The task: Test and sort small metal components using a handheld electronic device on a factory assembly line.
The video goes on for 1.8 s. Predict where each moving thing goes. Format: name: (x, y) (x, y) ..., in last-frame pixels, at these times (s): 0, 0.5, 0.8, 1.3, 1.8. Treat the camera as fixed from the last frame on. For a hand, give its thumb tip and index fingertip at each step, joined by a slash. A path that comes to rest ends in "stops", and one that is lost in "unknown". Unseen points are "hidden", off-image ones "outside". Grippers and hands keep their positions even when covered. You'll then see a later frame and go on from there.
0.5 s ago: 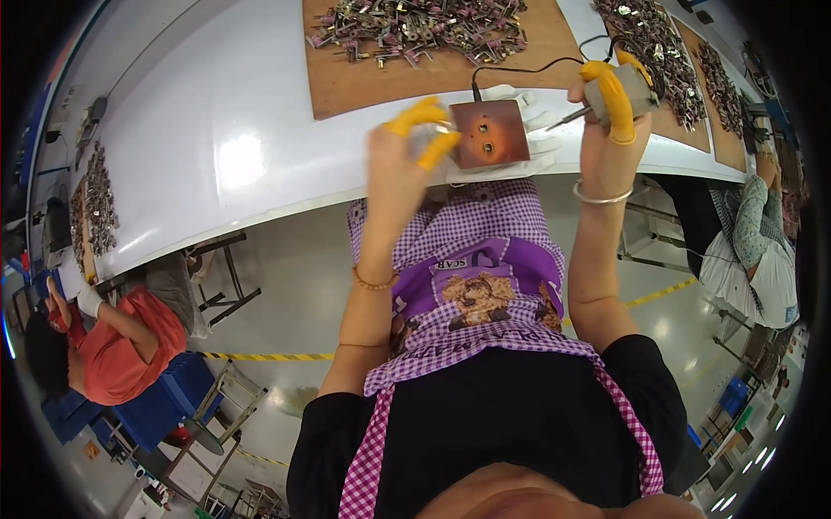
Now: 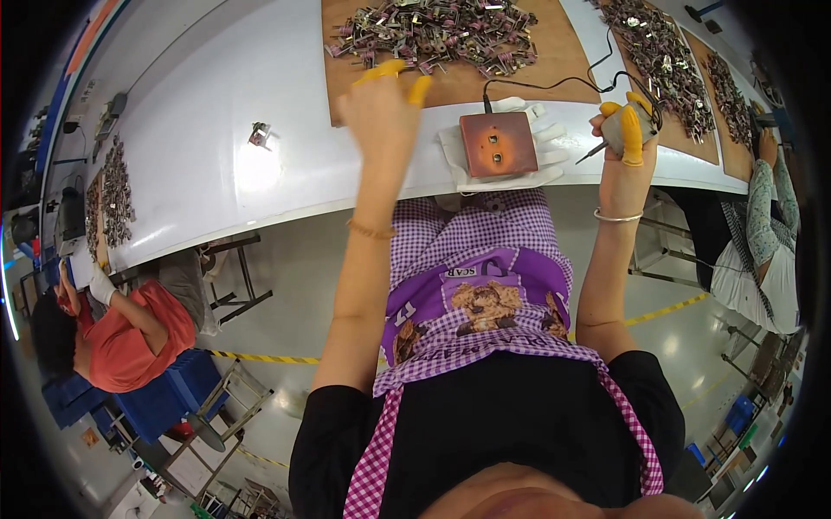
grey corded electric screwdriver: (626, 128) (620, 131) (616, 131) (623, 125) (574, 121)
small metal and pink component: hidden (400, 93) (431, 108) (493, 143) (508, 156)
left hand: (412, 83)/(391, 68) (395, 86)/(388, 76) (408, 95)/(399, 81) (510, 159)/(502, 138) (516, 169)/(510, 146)
right hand: (622, 117)/(626, 101) (605, 123)/(611, 105) (599, 122)/(605, 103) (610, 110)/(613, 90) (537, 114)/(561, 85)

